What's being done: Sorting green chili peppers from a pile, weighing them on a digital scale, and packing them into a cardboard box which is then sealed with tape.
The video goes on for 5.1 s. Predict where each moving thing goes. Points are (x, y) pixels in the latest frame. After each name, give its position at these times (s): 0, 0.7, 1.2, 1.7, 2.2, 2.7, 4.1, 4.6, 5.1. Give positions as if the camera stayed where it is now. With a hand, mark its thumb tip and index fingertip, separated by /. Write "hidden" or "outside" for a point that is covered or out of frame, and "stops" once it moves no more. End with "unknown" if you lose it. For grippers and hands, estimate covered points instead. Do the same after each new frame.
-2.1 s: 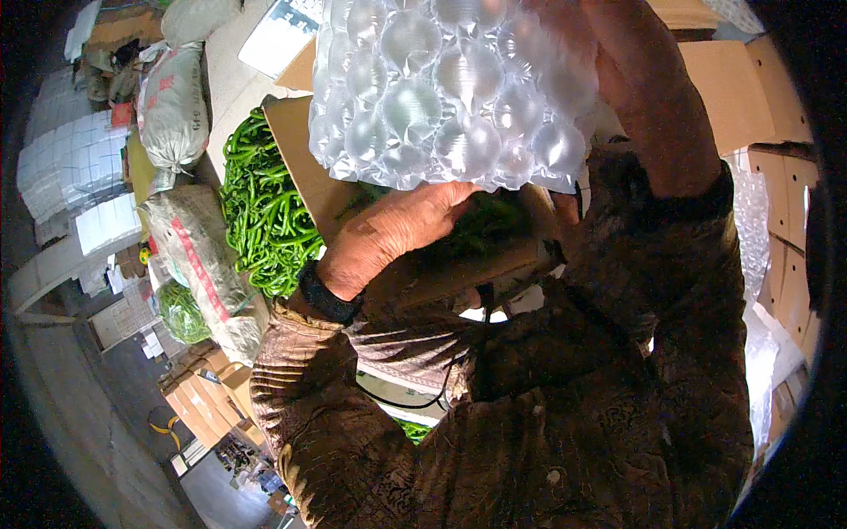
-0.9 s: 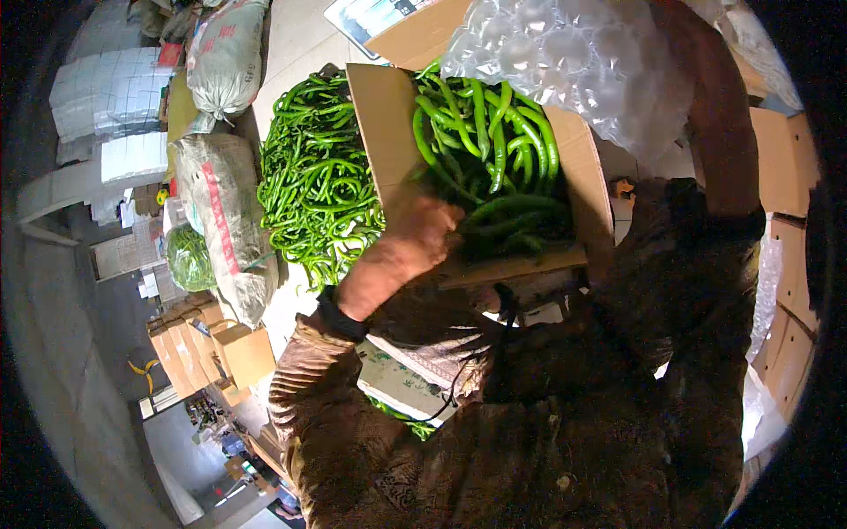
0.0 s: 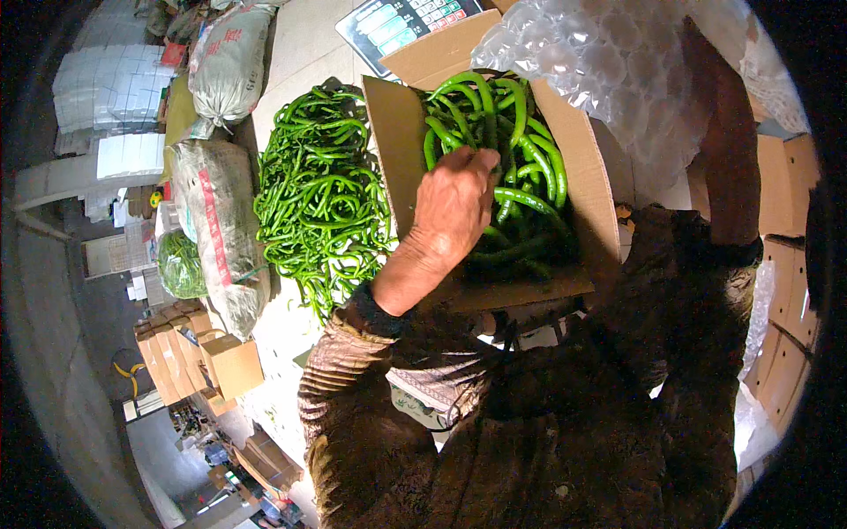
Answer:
clear bubble wrap sheet: (602, 69) (607, 63) (614, 66) (595, 74) (580, 92) (588, 107) (485, 151) (543, 40) (511, 152)
left hand: (490, 189)/(498, 164) (517, 165)/(515, 157) (584, 165)/(569, 125) (544, 158)/(531, 135) (512, 158)/(516, 133) (433, 190)/(435, 186) (493, 169)/(452, 128) (431, 198)/(434, 178) (433, 203)/(442, 181)
right hand: (692, 56)/(677, 31) (700, 61)/(686, 36) (737, 123)/(729, 92) (706, 69)/(684, 50) (665, 59)/(644, 53) (668, 64)/(649, 49) (519, 171)/(505, 148) (604, 50)/(608, 38) (595, 71)/(629, 8)

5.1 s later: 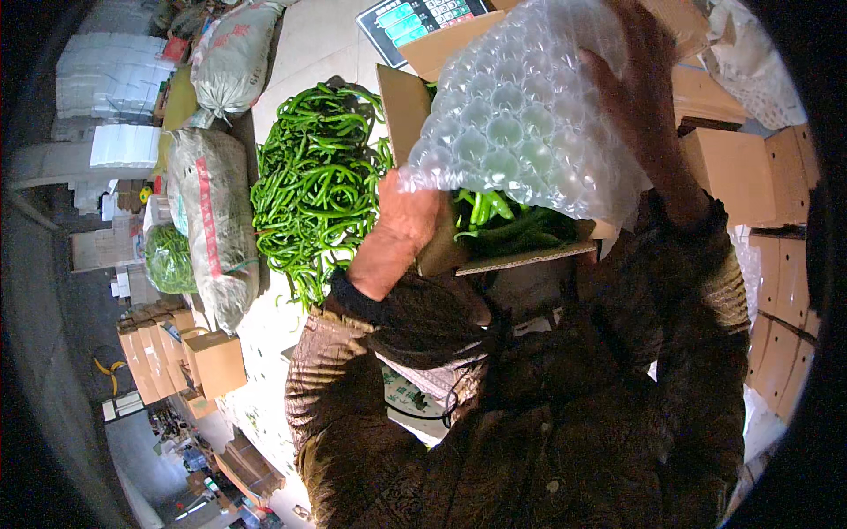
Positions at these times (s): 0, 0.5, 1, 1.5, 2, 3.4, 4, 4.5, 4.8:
clear bubble wrap sheet: (523, 119) (476, 131) (483, 130) (500, 144) (499, 149) (497, 140) (494, 119) (516, 123) (515, 146)
cardboard box of green chilies: (500, 165) (494, 167) (496, 165) (500, 152) (500, 152) (500, 152) (500, 152) (500, 146) (498, 158)
left hand: (443, 177)/(453, 157) (446, 140)/(454, 112) (440, 156)/(449, 128) (440, 120)/(440, 123) (430, 116)/(427, 107) (489, 123)/(475, 99) (495, 122)/(465, 97) (498, 96)/(481, 69) (505, 112)/(482, 78)
right hand: (591, 56)/(617, 9) (510, 144)/(494, 101) (471, 174)/(466, 112) (530, 181)/(497, 169) (484, 211)/(458, 164) (504, 153)/(506, 111) (484, 195)/(494, 132) (484, 192)/(484, 130) (521, 216)/(505, 176)

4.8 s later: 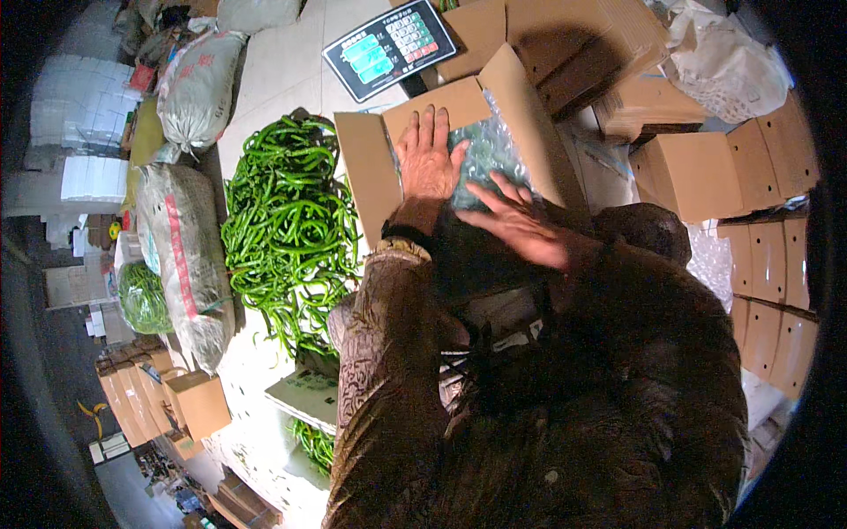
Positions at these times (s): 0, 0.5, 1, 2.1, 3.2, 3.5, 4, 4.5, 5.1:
clear bubble wrap sheet: (479, 179) (480, 184) (483, 171) (468, 172) (433, 180) stops
cardboard box of green chilies: (463, 192) (465, 189) (467, 183) (474, 180) (449, 196) (461, 189) (460, 178) (435, 187) (443, 184)
left hand: (467, 143)/(443, 110) (476, 155)/(444, 112) (469, 224)/(468, 146) (480, 233)/(470, 147) (380, 159)/(361, 122) (444, 131)/(410, 99) (467, 115)/(443, 89) (376, 191)/(386, 168) (396, 174)/(400, 152)
right hand: (489, 243)/(470, 206) (509, 242)/(504, 228) (514, 234)/(502, 221) (511, 208)/(512, 194) (491, 185)/(513, 176) (494, 195)/(509, 178) (495, 191)/(506, 179) (472, 200)/(441, 187) (447, 222)/(435, 218)

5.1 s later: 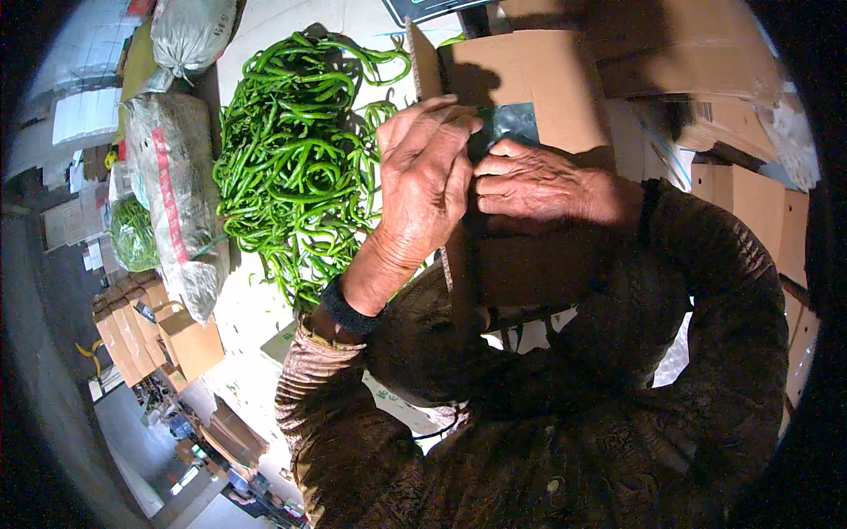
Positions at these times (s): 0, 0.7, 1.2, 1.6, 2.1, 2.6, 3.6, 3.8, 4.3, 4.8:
cardboard box of green chilies: (516, 172) (536, 161) (539, 162) (543, 151) (536, 151) (528, 152) (528, 152) (528, 152) (528, 152) (535, 155)
yellow tape dispenser: (629, 220) (629, 220) (629, 220) (629, 220) (633, 213) (671, 157) (573, 188) (553, 176) (577, 162) (602, 183)
left hand: (458, 152)/(471, 121) (532, 57)/(499, 20) (562, 120)/(569, 68) (553, 107)/(568, 77) (551, 110)/(562, 79) (659, 207)/(664, 148) (383, 154)/(389, 164) (326, 175)/(335, 186) (402, 154)/(402, 162) (460, 151)/(455, 131)
right hand: (503, 210)/(488, 203) (557, 71)/(547, 43) (560, 74)/(552, 34) (658, 209)/(660, 195) (640, 235)/(646, 228) (677, 201)/(660, 148) (618, 207)/(617, 163) (604, 201)/(590, 162) (623, 181)/(609, 133) (633, 200)/(638, 159)

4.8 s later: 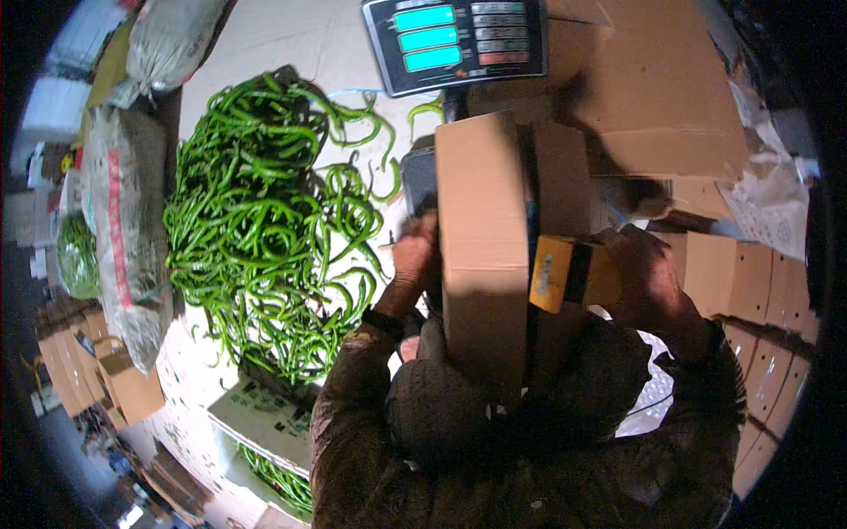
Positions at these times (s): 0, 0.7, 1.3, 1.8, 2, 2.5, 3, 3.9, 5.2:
cardboard box of green chilies: (510, 245) (518, 255) (506, 254) (528, 242) (480, 260) (499, 253) (485, 252) (498, 264) (450, 247)
yellow tape dispenser: (573, 274) (561, 284) (594, 274) (590, 269) (587, 264) (544, 269) (523, 258) (614, 293) (578, 273)
left hand: (427, 230)/(425, 208) (564, 175)/(587, 161) (572, 182)/(581, 167) (450, 163)/(438, 135) (417, 247)/(436, 245) (391, 228)/(418, 224) (423, 214)/(403, 198) (419, 233)/(437, 237) (383, 198)/(373, 207)
right hand: (600, 288)/(610, 251) (599, 291)/(594, 250) (617, 284)/(612, 244) (601, 287)/(597, 247) (594, 277)/(588, 241) (577, 283)/(576, 244) (551, 286)/(543, 249) (622, 300)/(627, 269) (585, 289)/(593, 262)

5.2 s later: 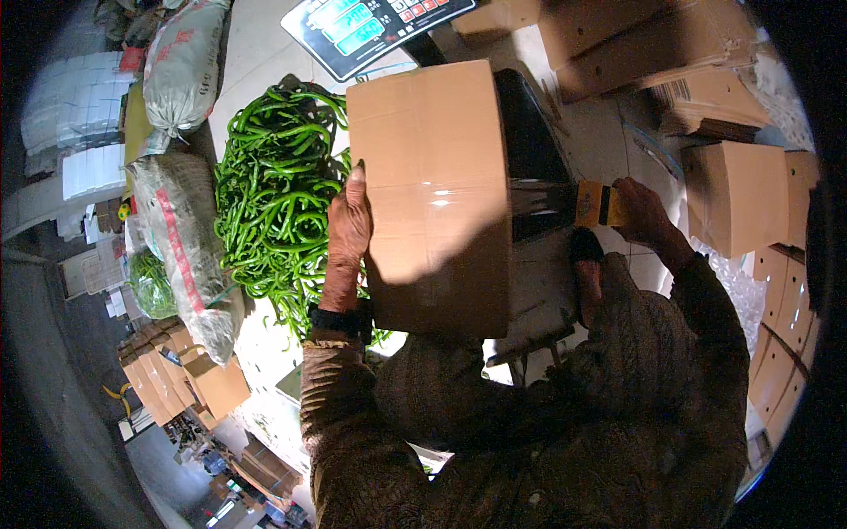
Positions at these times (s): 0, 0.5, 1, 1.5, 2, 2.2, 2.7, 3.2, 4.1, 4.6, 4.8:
cardboard box of green chilies: (431, 198) (428, 198) (453, 193) (567, 185) (514, 206) (509, 208) (506, 174) (529, 190) (509, 186) stops
yellow tape dispenser: (600, 205) (546, 191) (560, 180) (663, 199) (588, 227) (566, 112) (686, 201) (660, 186) (453, 241) (452, 222) (435, 222)
left hand: (355, 169)/(363, 179) (353, 163)/(369, 203) (366, 158)/(375, 162) (526, 213)/(496, 162) (396, 268)/(429, 261) (412, 247)/(444, 237) (339, 175)/(380, 163) (357, 184)/(346, 158) (303, 241)/(314, 253) (324, 228)/(336, 242) (349, 222)/(360, 230)
right hand: (610, 222)/(615, 191) (565, 208)/(557, 179) (572, 191)/(574, 175) (671, 187)/(657, 187) (588, 230)/(576, 191) (563, 117)/(552, 53) (707, 210)/(688, 195) (661, 238)/(672, 125) (494, 261)/(465, 207) (495, 238)/(463, 197) (477, 237)/(445, 195)

